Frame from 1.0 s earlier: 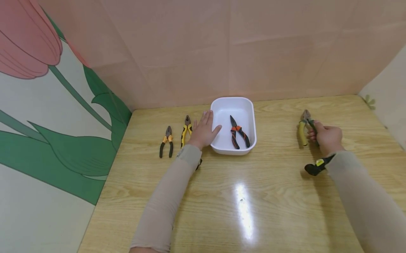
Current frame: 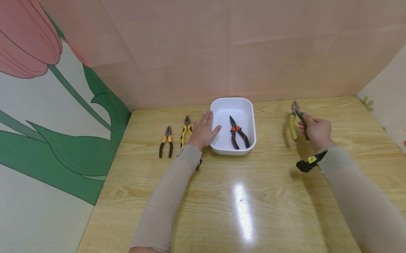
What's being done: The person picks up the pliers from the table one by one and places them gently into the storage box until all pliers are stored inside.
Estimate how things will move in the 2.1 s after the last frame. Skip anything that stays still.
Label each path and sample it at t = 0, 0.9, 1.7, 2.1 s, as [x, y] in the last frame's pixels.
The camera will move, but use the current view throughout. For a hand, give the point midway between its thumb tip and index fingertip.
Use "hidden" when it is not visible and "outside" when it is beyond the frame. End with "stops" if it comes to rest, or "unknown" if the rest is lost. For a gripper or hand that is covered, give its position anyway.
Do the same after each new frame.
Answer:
green and yellow pliers: [297, 119] [289, 114] [283, 112] [277, 109]
right hand: [309, 117] [302, 113] [295, 109] [291, 107]

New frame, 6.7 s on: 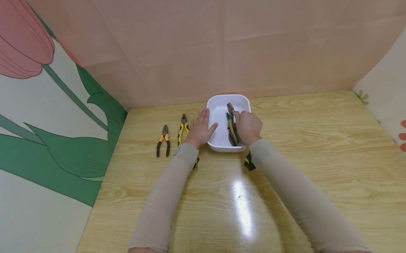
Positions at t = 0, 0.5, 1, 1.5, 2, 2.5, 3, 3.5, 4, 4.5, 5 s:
green and yellow pliers: [233, 120] [232, 121] [232, 121] [232, 118] [234, 117] [235, 116] [235, 116] [239, 114] [239, 114] [239, 114] hidden

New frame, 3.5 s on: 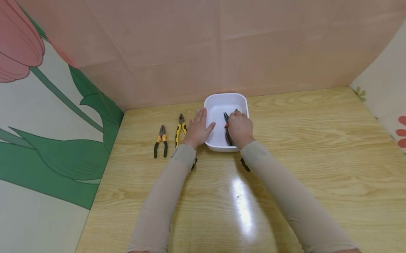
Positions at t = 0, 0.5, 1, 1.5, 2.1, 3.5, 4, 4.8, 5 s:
green and yellow pliers: [237, 113] [237, 113] [237, 113] hidden hidden [237, 126] stops
right hand: [240, 122] [239, 122] [238, 122] [238, 120] [236, 117] [245, 112] [249, 112] unknown

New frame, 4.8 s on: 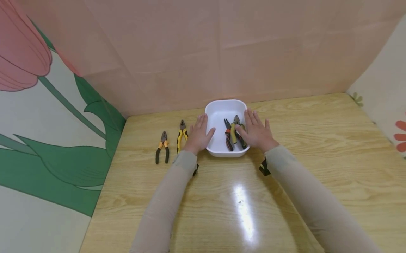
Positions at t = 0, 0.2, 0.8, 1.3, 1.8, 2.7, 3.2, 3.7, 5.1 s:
left hand: [218, 120] [217, 120] [215, 121] [209, 120] [194, 121] [188, 131] [188, 135] stops

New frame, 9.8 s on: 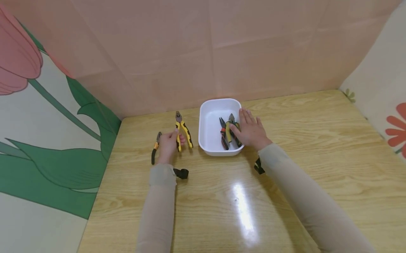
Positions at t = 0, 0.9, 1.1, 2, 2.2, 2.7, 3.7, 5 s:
yellow and black pliers: [181, 129] [188, 126] [191, 125] [200, 122] [201, 122] [206, 120] [216, 122] [220, 126]
left hand: [187, 132] [193, 128] [196, 129] [205, 126] [207, 126] [211, 124] [222, 125] [224, 129]

